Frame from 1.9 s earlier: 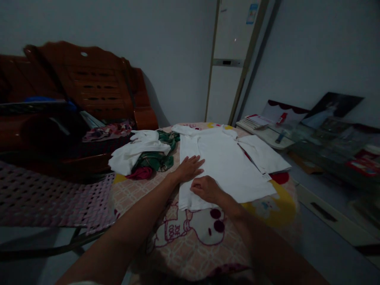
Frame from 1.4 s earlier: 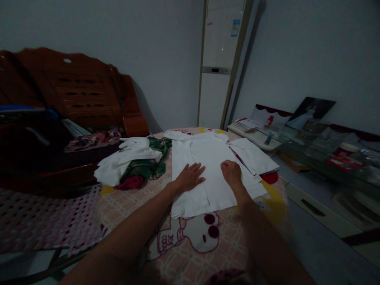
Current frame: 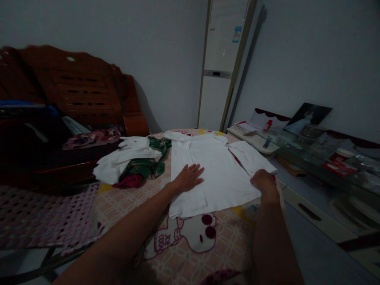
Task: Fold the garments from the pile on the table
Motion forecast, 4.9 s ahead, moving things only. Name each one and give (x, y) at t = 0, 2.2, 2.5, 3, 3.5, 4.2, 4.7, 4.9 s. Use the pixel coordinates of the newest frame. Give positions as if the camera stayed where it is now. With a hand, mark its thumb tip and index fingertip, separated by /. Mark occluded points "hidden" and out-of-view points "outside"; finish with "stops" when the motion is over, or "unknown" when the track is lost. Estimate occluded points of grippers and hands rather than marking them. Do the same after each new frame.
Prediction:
white T-shirt: (208, 169) (200, 166) (201, 167) (201, 166) (201, 167) (199, 167) (197, 167) (196, 167)
left hand: (202, 180)/(204, 169) (217, 190)/(221, 193) (217, 194)/(219, 195) (220, 197)/(219, 196) (220, 197)/(219, 196) (218, 196)/(218, 199) stops
right hand: (254, 182)/(254, 178) (197, 142)/(198, 144) (211, 139)/(210, 140) (206, 137)/(206, 137) (212, 144)/(213, 145) (213, 145)/(213, 145) (196, 148)/(198, 148) (197, 144)/(197, 145)

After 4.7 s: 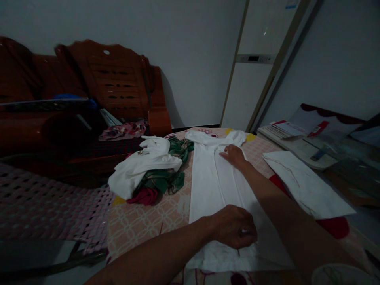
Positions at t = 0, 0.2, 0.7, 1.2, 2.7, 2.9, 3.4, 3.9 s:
white T-shirt: (223, 181) (223, 182) (223, 181) (226, 186) (226, 187) (226, 189) (225, 185) (225, 186)
left hand: (255, 241)/(255, 243) (254, 242)/(254, 244) (241, 205)/(244, 207) (234, 220)/(238, 219) (259, 264)/(263, 268) (254, 246)/(255, 247) (229, 251)/(231, 246) (221, 254)/(234, 246)
right hand: (223, 154)/(225, 154) (224, 149)/(224, 150) (238, 159)/(236, 159) (257, 205)/(255, 207) (258, 205)/(255, 203) (255, 207)/(253, 205) stops

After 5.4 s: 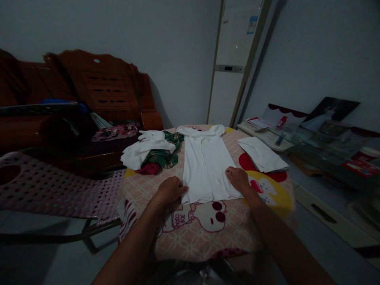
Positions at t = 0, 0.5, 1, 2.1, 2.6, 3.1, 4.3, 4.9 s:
left hand: (186, 188)/(180, 194) (197, 165)/(199, 158) (199, 158)/(197, 148) (209, 173)/(205, 161) (208, 173)/(207, 163) (214, 158)/(217, 153) (219, 162)/(219, 154) (211, 175)/(210, 174)
right hand: (226, 172)/(226, 173) (227, 172)/(226, 173) (227, 172)/(226, 173) (227, 173)/(226, 173) (218, 178)/(222, 176) (219, 187)/(223, 186) (221, 173)/(221, 172) (220, 177)/(218, 173)

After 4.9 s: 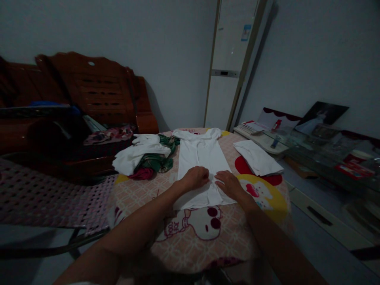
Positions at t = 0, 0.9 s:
left hand: (207, 180)/(206, 179) (191, 179)/(202, 180)
right hand: (216, 181)/(214, 178) (225, 178)/(219, 178)

